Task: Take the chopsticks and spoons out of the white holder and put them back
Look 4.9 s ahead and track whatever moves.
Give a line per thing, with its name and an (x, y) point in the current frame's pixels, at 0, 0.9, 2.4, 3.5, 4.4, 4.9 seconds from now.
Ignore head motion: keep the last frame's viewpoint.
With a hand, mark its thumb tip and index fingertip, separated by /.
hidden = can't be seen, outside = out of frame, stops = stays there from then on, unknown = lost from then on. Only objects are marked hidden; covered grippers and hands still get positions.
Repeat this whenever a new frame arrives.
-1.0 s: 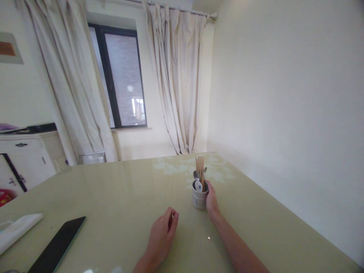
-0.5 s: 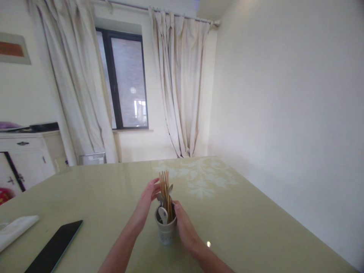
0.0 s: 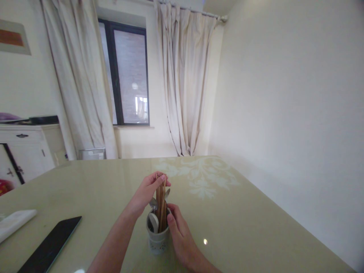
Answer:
white utensil holder: (158, 238) (159, 234) (164, 228) stops
bunch of wooden chopsticks: (162, 205) (158, 197) (140, 173) (142, 208) stops
white ceramic spoon: (154, 223) (161, 215) stops
slim round metal spoon: (167, 195) (167, 195) hidden (166, 192) (174, 181) (169, 171)
larger metal spoon: (153, 205) (167, 226) stops
left hand: (166, 175)/(167, 181) (159, 166)/(162, 170) (134, 154)/(139, 161) (139, 203)/(135, 201) (141, 191)/(141, 195) (166, 172)/(167, 178)
right hand: (169, 213)/(163, 207) (161, 226)/(165, 204) (156, 187)/(158, 183) (166, 182)/(165, 186) (178, 168)/(175, 171) (173, 171)/(173, 168)

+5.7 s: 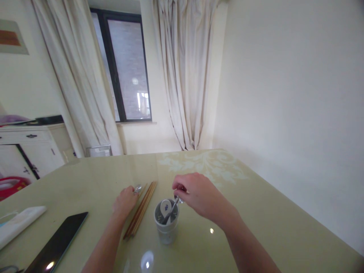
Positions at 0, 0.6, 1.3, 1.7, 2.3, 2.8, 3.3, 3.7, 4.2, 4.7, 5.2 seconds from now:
white utensil holder: (167, 227) (167, 227) (167, 227) (167, 227) (167, 227) (165, 224) (170, 208) (176, 214) (187, 216) stops
bunch of wooden chopsticks: (142, 210) (142, 210) (142, 210) (142, 210) (142, 210) (142, 210) (142, 210) (138, 220) (158, 216) (169, 219) (169, 218)
white ceramic spoon: (166, 210) (166, 210) (166, 211) (166, 211) (167, 178) (138, 189) (138, 195) (138, 198) (153, 200) (163, 204) (163, 203)
slim round metal spoon: (137, 190) (145, 191) (145, 191) (145, 191) (145, 191) (145, 191) (145, 191) (146, 192) (160, 193) (170, 194) (168, 192)
larger metal spoon: (176, 203) (172, 179) (135, 186) (140, 195) hidden hidden hidden (111, 223) (128, 223) (138, 225) (139, 220)
left hand: (136, 193)/(135, 193) (144, 184)/(143, 188) (132, 186)/(135, 187) (137, 193)/(138, 196) (170, 174)/(172, 185) (136, 185)/(137, 189) (136, 189)/(136, 189) (147, 195)/(140, 186) (158, 206)/(156, 191) (167, 211)/(165, 194) (167, 209)/(164, 194)
right hand: (177, 189)/(175, 194) (179, 170)/(176, 170) (166, 200)/(168, 195) (168, 199)/(167, 199) (173, 174)/(174, 174) (152, 235)/(161, 201) (161, 214)/(168, 190) (173, 218)/(174, 189) (182, 223)/(184, 191) (176, 231)/(183, 191) (180, 231)/(180, 201)

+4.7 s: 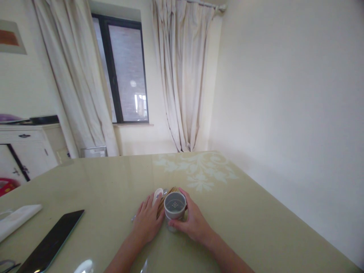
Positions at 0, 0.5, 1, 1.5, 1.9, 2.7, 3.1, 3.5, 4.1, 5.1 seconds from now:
left hand: (162, 210)/(160, 194) (162, 208)/(159, 193) (162, 206)/(166, 200) (163, 207)/(163, 210) (162, 193)/(163, 198) (164, 190)/(164, 192) (163, 202)/(161, 204) (166, 196)/(163, 200) (172, 174)/(171, 176) (163, 205)/(161, 205)
right hand: (170, 226)/(177, 189) (173, 226)/(174, 198) (172, 239)/(173, 201) (192, 206)/(176, 197) (194, 195)/(180, 191) (187, 159)/(185, 163) (178, 169)/(178, 172) (176, 180)/(179, 192) (175, 164)/(173, 170) (176, 182)/(180, 193)

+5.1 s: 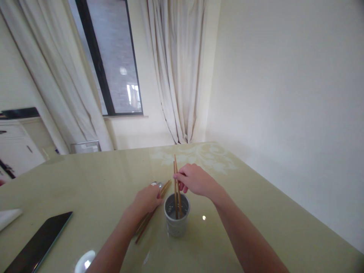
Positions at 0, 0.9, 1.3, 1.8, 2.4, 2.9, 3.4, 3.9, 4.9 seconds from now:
left hand: (161, 199)/(159, 199) (170, 171)/(170, 172) (159, 187)/(158, 191) (158, 198)/(157, 197) (159, 170)/(157, 174) (166, 174)/(165, 181) (155, 197)/(155, 197) (161, 188)/(156, 194) (158, 200)/(159, 200)
right hand: (174, 176)/(179, 188) (173, 159)/(174, 166) (181, 159)/(183, 168) (174, 176)/(179, 187) (176, 172)/(182, 183) (183, 156)/(184, 166) (180, 183)/(181, 185) (179, 168)/(183, 174) (182, 173)/(183, 181)

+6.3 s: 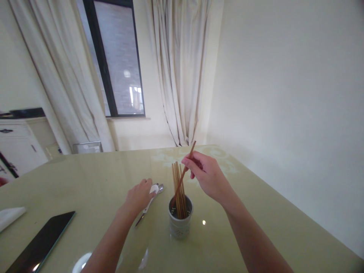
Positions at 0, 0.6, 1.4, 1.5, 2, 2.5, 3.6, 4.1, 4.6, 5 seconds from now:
white ceramic spoon: (153, 191) (154, 191) (167, 181) (168, 186) (181, 194) (185, 206) stops
slim round metal spoon: (159, 190) (159, 190) (159, 190) (159, 190) (161, 189) (158, 179) (178, 187) stops
larger metal spoon: (135, 210) (135, 210) (135, 210) (135, 210) (135, 210) (135, 210) (152, 192) (157, 169) (184, 173) (177, 186)
left hand: (153, 192)/(152, 189) (154, 195)/(152, 190) (168, 172)/(165, 172) (169, 177)/(169, 174) (154, 196)/(155, 197) (159, 182)/(156, 186) (146, 196)/(147, 198) (160, 173)/(158, 176) (175, 178)/(175, 177) (174, 181)/(176, 181)
right hand: (183, 160)/(183, 166) (170, 179)/(177, 189) (166, 175)/(168, 177) (168, 177)/(170, 181) (181, 183)/(182, 184) (179, 185)/(185, 191) (177, 180)/(179, 187) (173, 168)/(174, 164) (188, 160)/(185, 163) (179, 174)/(176, 176)

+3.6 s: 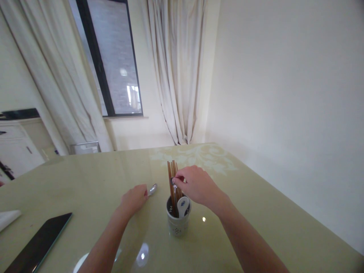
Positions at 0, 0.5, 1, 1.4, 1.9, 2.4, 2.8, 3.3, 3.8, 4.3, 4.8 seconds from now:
larger metal spoon: (151, 191) (155, 169) (182, 172) (175, 185) (167, 193) (167, 194) (165, 195) (167, 193) (170, 194) stops
left hand: (144, 196)/(145, 197) (158, 173)/(156, 175) (173, 177)/(173, 176) (172, 180)/(175, 180) (170, 174)/(172, 174) (169, 182)/(169, 184) (164, 190)/(165, 187) (168, 183)/(164, 187) (169, 185)/(166, 189) (156, 166)/(162, 167) (159, 201)/(163, 196)
right hand: (175, 179)/(177, 186) (171, 167)/(171, 163) (186, 158)/(183, 162) (177, 173)/(174, 175) (174, 179)/(176, 185) (194, 178)/(197, 191) (193, 184)/(190, 197) (193, 183)/(189, 198) (192, 185)/(182, 196) (195, 184)/(186, 198) (195, 187)/(186, 198)

